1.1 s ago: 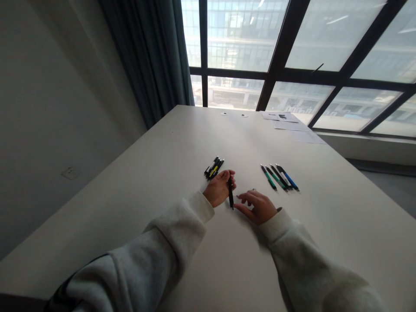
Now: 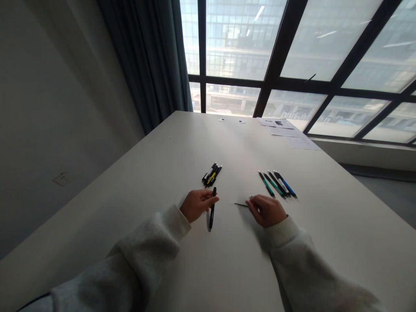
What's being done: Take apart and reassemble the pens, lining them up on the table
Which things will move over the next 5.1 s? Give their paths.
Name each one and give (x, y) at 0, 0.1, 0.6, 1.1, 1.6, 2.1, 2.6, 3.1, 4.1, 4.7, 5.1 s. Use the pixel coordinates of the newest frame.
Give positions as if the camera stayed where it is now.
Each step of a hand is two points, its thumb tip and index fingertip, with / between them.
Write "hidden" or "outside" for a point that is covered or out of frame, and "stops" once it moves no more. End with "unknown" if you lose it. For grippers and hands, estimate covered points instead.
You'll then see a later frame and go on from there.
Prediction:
black pen: (213, 209) (211, 212) (208, 212) (211, 207) (206, 189) (212, 191) (212, 192) (220, 202) (216, 195) (217, 199) (216, 206)
thin ink refill: (242, 205) (243, 205) (243, 205) (243, 204) (240, 199) (241, 192) (239, 194) (237, 202) hidden hidden hidden
left hand: (221, 198)/(219, 197) (222, 203)/(219, 201) (219, 201)/(216, 202) (217, 209)/(213, 208) (207, 190)/(210, 187) (213, 194)/(214, 190) (213, 193)/(213, 190) (223, 205)/(224, 202) (216, 194)/(218, 195) (218, 195)/(219, 201) (221, 199)/(221, 205)
right hand: (247, 204)/(250, 208) (252, 200)/(254, 202) (253, 205)/(252, 206) (253, 206)/(249, 208) (248, 201)/(244, 205) (252, 199)/(244, 194) (252, 200)/(240, 196) (241, 206)/(236, 201) (255, 197)/(254, 198) (255, 195)/(247, 187) (249, 198)/(242, 196)

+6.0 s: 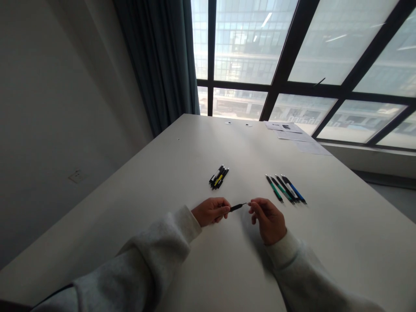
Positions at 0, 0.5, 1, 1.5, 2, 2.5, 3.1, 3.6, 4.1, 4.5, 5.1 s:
small metal pen tip: hidden hidden hidden hidden (259, 201) (255, 198) (249, 205) (248, 207) (247, 211) hidden hidden
left hand: (232, 208)/(230, 212) (232, 208)/(229, 213) (233, 211)/(230, 213) (233, 212)/(231, 213) (229, 199)/(230, 204) (232, 208)/(232, 204) (233, 212)/(236, 208) (233, 212)/(236, 207) (231, 215)/(236, 209) (233, 218)/(238, 213) (233, 219)/(238, 213)
right hand: (252, 203)/(252, 203) (251, 203)/(250, 202) (247, 206)/(247, 207) (242, 213)/(243, 208) (259, 202)/(258, 195) (255, 200)/(255, 197) (249, 208)/(248, 204) (246, 211)/(246, 208) (245, 213)/(244, 211) (246, 211)/(247, 227) (249, 209)/(244, 220)

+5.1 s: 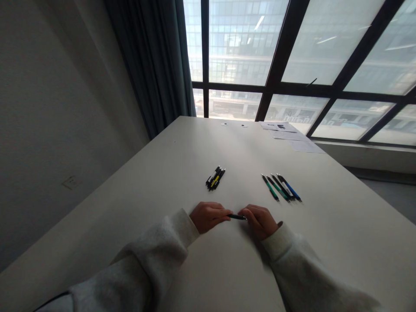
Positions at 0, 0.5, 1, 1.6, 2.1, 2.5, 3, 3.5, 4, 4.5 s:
black pen: (230, 215) (229, 213) (229, 211) (229, 211) (230, 211) (230, 212) (230, 209) (238, 206) (226, 197) (227, 195)
left hand: (229, 220)/(234, 214) (228, 217)/(232, 211) (228, 215)/(232, 209) (229, 214)/(232, 208) (230, 216)/(230, 211) (230, 217)/(230, 213) (230, 216)/(230, 206) (227, 221)/(233, 207) (213, 182)/(219, 181) (232, 173)/(231, 187)
right hand: (244, 210)/(241, 220) (242, 210)/(244, 223) (241, 212)/(244, 222) (241, 212)/(243, 222) (240, 215)/(240, 213) (240, 215)/(243, 220) (244, 206)/(247, 214) (253, 197)/(251, 196) (235, 212)/(239, 213) (227, 219)/(229, 221)

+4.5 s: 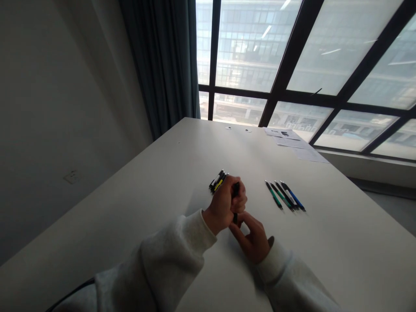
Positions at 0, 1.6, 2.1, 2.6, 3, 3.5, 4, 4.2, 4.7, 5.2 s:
black pen: (235, 201) (251, 209) (247, 202) (247, 203) (266, 193) (269, 193) stops
black pen with clip: (224, 184) (224, 184) (224, 184) (224, 184) (224, 184) (224, 184) (224, 183) (224, 184) (226, 188) (244, 204)
left hand: (241, 178)/(239, 193) (269, 240)/(265, 236) (251, 231)/(264, 224) (251, 226)/(256, 203) (219, 192)/(220, 184) (218, 193)/(219, 185) (220, 193)/(221, 189) (221, 194)/(222, 190) (221, 195)/(226, 190) (230, 197)/(226, 190)

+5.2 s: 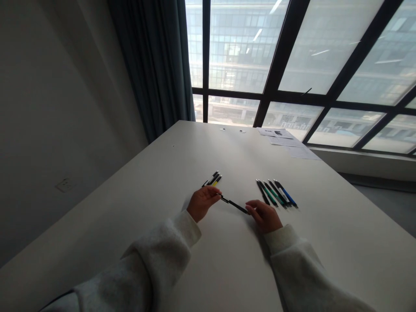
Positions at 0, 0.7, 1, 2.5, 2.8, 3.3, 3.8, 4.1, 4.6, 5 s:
black pen with clip: (235, 205) (239, 197) (238, 196) (237, 198) (237, 198) (238, 199) (236, 198) (237, 198) (236, 200) (235, 211)
left hand: (222, 197)/(219, 192) (220, 195)/(219, 193) (220, 195)/(218, 193) (220, 195)/(218, 194) (220, 195)/(219, 192) (222, 197)/(220, 194) (220, 192)/(218, 192) (220, 193)/(218, 194) (219, 193)/(217, 197) (239, 220)/(237, 209)
right hand: (248, 206)/(247, 205) (258, 201)/(256, 199) (258, 203)/(256, 197) (259, 201)/(255, 201) (259, 201)/(256, 202) (261, 200)/(256, 208) (257, 204)/(252, 210) (258, 203)/(255, 215) (257, 203)/(255, 217) (250, 205)/(252, 223)

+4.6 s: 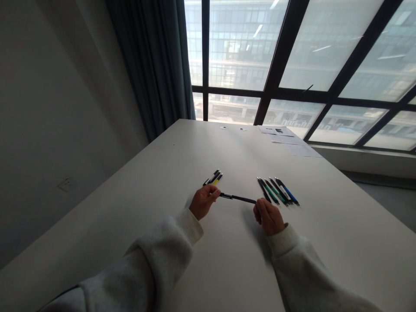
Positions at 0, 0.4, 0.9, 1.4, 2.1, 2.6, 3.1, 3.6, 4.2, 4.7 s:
black pen with clip: (237, 198) (236, 208) (232, 215) (235, 222) (233, 225) stops
left hand: (220, 191)/(219, 195) (240, 217)/(238, 207) (239, 218)/(238, 217) (245, 212)/(244, 224) stops
right hand: (259, 201)/(257, 215) (252, 203)/(253, 220) (245, 208)/(248, 224) (248, 207)/(248, 209) (248, 207)/(243, 206) (248, 208)/(246, 208) (246, 210)/(246, 209) (247, 210)/(246, 206) (246, 210)/(246, 207) (249, 211)/(246, 204)

